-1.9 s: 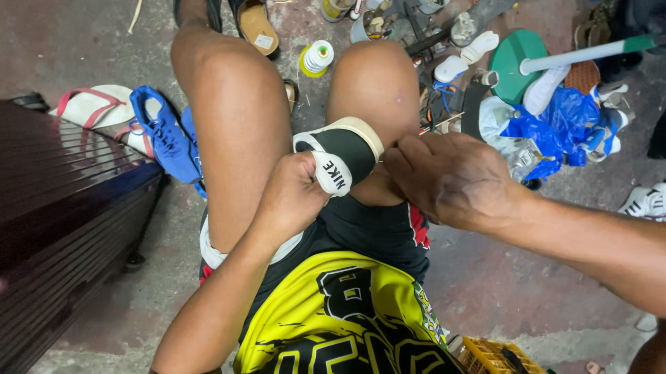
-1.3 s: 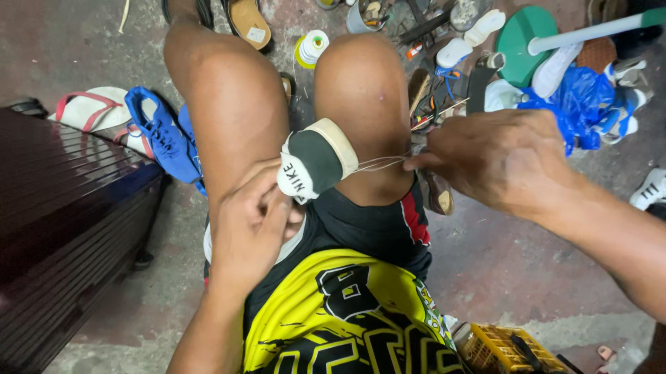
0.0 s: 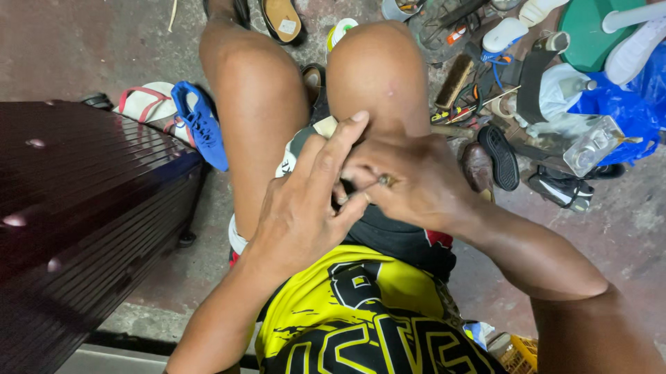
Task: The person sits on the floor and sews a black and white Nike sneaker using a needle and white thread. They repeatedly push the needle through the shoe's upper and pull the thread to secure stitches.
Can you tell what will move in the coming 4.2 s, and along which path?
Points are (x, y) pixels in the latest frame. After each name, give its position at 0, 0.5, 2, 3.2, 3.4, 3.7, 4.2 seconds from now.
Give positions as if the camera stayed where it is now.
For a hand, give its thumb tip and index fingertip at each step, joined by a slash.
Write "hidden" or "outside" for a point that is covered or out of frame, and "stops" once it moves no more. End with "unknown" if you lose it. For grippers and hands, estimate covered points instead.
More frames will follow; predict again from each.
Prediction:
black and white Nike sneaker: (310, 149) (311, 152) (372, 150) (394, 149) (392, 149) (360, 143) (364, 145)
wooden-handled stitching awl: (383, 182) hidden (451, 167) (479, 171) (454, 171) (436, 174) (424, 164)
white sewing thread: (352, 193) (405, 123) (351, 165) hidden hidden (400, 173) (457, 129)
left hand: (370, 202)/(360, 114) (366, 201)/(338, 109) (337, 152)/(306, 176) (349, 165)/(357, 145) (377, 165)/(380, 151) (363, 159)/(369, 139) (355, 164)/(367, 136)

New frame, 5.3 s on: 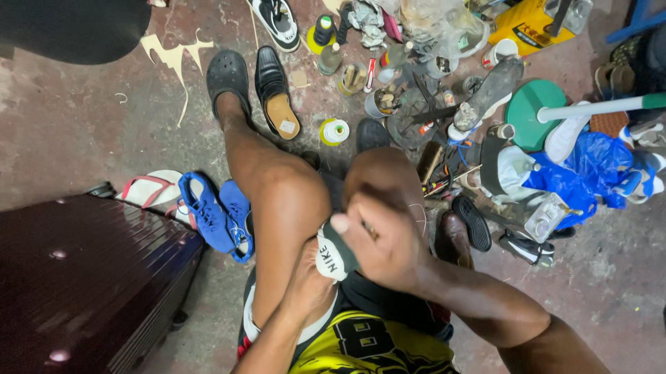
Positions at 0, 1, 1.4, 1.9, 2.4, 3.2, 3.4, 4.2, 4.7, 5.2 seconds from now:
black and white Nike sneaker: (335, 247) (330, 228) (335, 227) (341, 223) (349, 225) (361, 223) (361, 219) (357, 211) (354, 208) (363, 211)
wooden-handled stitching awl: (369, 229) (417, 241) (407, 252) (415, 245) (424, 239) (462, 238) (440, 261) (419, 248) (407, 233) (419, 242)
white sewing thread: (420, 216) (400, 197) (405, 213) (412, 202) (407, 226) (425, 222) (426, 224) (429, 217) stops
left hand: (348, 254)/(354, 246) (324, 235)/(337, 223) (336, 240)/(346, 225) (342, 235)/(348, 223) (348, 204)/(362, 217) (366, 197)/(371, 213) (367, 217)/(364, 218) (368, 225)/(364, 218) (378, 230)/(375, 226) (387, 239)/(383, 233)
right hand: (338, 222)/(358, 233) (411, 237)/(396, 218) (396, 250)/(380, 232) (523, 196)/(526, 175) (378, 273)/(415, 185) (464, 222)/(458, 214) (426, 251)/(414, 236) (420, 251)/(404, 228) (426, 254)/(408, 233) (435, 254)/(420, 232)

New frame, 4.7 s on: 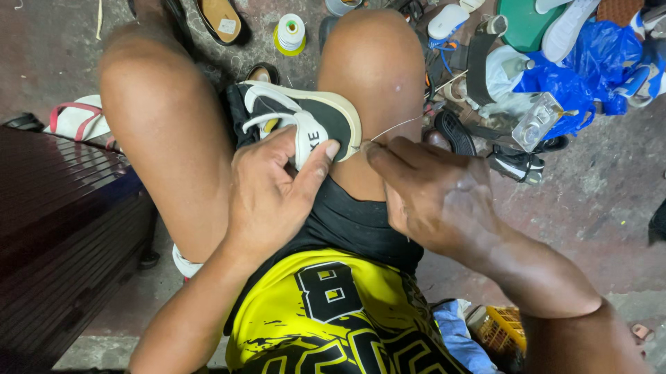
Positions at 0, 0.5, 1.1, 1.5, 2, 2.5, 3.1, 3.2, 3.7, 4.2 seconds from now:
black and white Nike sneaker: (300, 123) (310, 126) (310, 121) (312, 119) (315, 129) (312, 139) (311, 142) (307, 144) (308, 153) (303, 151)
wooden-handled stitching awl: (373, 154) (387, 165) (405, 166) (415, 166) (428, 165) (442, 165) (434, 165) (422, 166) (362, 171) (355, 170)
white sewing thread: (393, 127) (393, 127) (393, 127) (393, 127) (320, 148) (228, 175) (294, 201) (306, 197) hidden hidden
left hand: (331, 150)/(329, 145) (342, 161)/(339, 153) (346, 151)/(340, 152) (345, 143)/(336, 148) (319, 163)/(315, 163) (182, 192)/(185, 176) (250, 192)/(265, 207) (277, 183)/(291, 199) (323, 171)/(333, 162) (325, 175)/(332, 172)
right hand: (395, 178)/(373, 154) (407, 178)/(389, 152) (389, 163)/(385, 159) (385, 171)/(382, 155) (381, 158)/(386, 151) (422, 161)/(420, 161) (416, 162)/(412, 163) (406, 164)/(404, 162) (371, 176)/(359, 162) (366, 175)/(353, 165)

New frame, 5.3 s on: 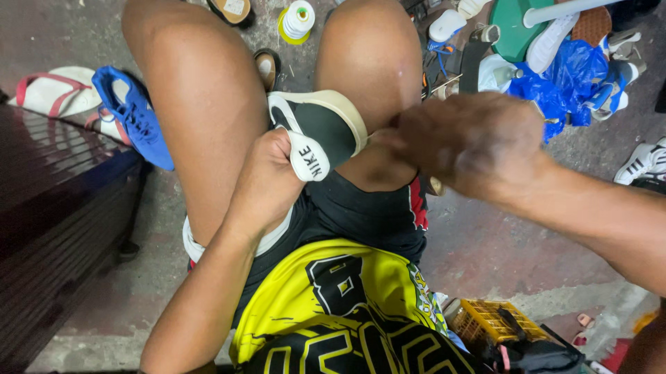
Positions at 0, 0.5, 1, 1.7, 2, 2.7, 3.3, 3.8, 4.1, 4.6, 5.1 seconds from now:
black and white Nike sneaker: (317, 131) (297, 130) (297, 130) (297, 130) (291, 128) (289, 134) (310, 128) (332, 126) (347, 116) (367, 127) (355, 121)
wooden-handled stitching awl: (383, 135) (414, 149) (396, 152) (389, 169) (437, 158) (411, 161) (390, 164) (391, 143) (425, 149) (458, 149) (446, 154)
white sewing thread: (375, 135) (366, 148) (376, 140) (349, 161) (337, 162) (366, 123) (354, 156) (386, 168) (404, 172) (272, 113) hidden
left hand: (330, 157)/(340, 144) (250, 175)/(247, 155) (379, 163)/(373, 156) (320, 148)/(318, 122) (343, 177)/(345, 110) (357, 187)/(317, 90) (306, 179)/(288, 130) (334, 163)/(341, 145) (361, 149)/(343, 146) (177, 82)/(156, 129) (364, 142)/(360, 132)
right hand: (389, 151)/(415, 142) (409, 157)/(446, 150) (397, 165)/(428, 145) (365, 187)/(367, 152) (394, 175)/(402, 170) (505, 70)/(506, 53) (380, 163)/(357, 126) (359, 166)/(370, 103) (381, 157)/(404, 108) (413, 156)/(436, 108) (393, 151)/(418, 104)

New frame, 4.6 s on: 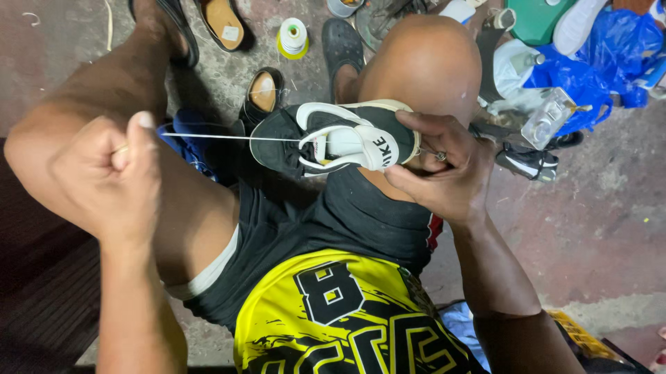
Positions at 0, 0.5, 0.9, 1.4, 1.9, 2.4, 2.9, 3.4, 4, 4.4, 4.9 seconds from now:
black and white Nike sneaker: (335, 139) (321, 135) (323, 123) (301, 129) (299, 128) stops
wooden-handled stitching awl: (435, 155) (421, 160) (410, 165) (396, 171) (366, 166) (350, 168) (367, 162) (365, 165) (360, 151) (350, 149) (361, 171)
white sewing thread: (234, 137) hidden hidden hidden (347, 156) (349, 155) (352, 153) (349, 154) (350, 144) (343, 143) (346, 160)
left hand: (143, 119)/(128, 163) (332, 155)/(330, 145) (335, 132)/(339, 125) (311, 151)/(307, 150) (304, 150)/(300, 151) (298, 147)/(295, 150) (297, 147)/(298, 143) (294, 145)/(297, 139) stops
right hand: (390, 164)/(406, 114) (368, 161)/(384, 112) (354, 148)/(368, 102) (357, 195)/(380, 108) (368, 182)/(364, 158) (364, 184)/(359, 179) (377, 172)/(359, 170) (378, 175)/(353, 179) (369, 159)/(356, 175) (359, 159)/(350, 175) (373, 178)/(361, 196)

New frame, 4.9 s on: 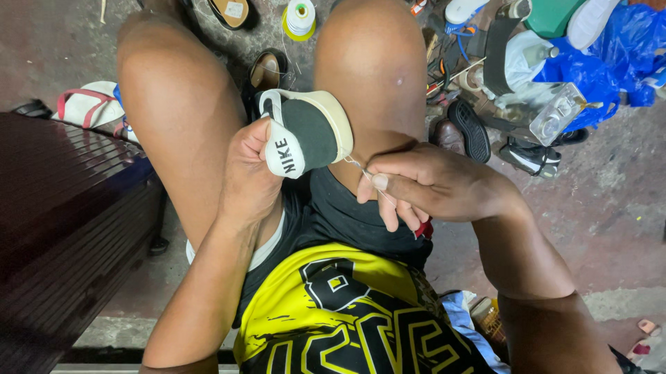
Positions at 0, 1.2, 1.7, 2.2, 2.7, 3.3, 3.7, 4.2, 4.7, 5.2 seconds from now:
black and white Nike sneaker: (305, 131) (306, 140) (297, 139) (298, 147) (300, 135) (284, 143) (273, 133) (276, 107) (266, 108) (247, 103)
wooden-handled stitching awl: (370, 175) (406, 162) (332, 93) hidden hidden (428, 146) (485, 147) (391, 170) (372, 167) (343, 151)
white sewing thread: (356, 163) (391, 130) hidden hidden hidden (361, 143) (368, 137) (336, 148) hidden hidden
left hand: (301, 142)/(303, 141) (303, 162)/(310, 159) (310, 157)/(321, 154) (304, 161)/(315, 157) (303, 156)/(312, 156) (260, 159)/(287, 151) (284, 141)/(288, 142) (288, 131)/(278, 131) (284, 134)/(284, 135) (293, 146)/(293, 144)
right hand: (384, 182)/(370, 200) (420, 119)/(407, 153) (306, 112)/(330, 139) (298, 62)/(316, 100) (338, 67)/(347, 109) (462, 103)/(418, 133) (496, 123)/(459, 133) (367, 171)/(353, 147) (354, 161)/(327, 136) (362, 160)/(339, 139)

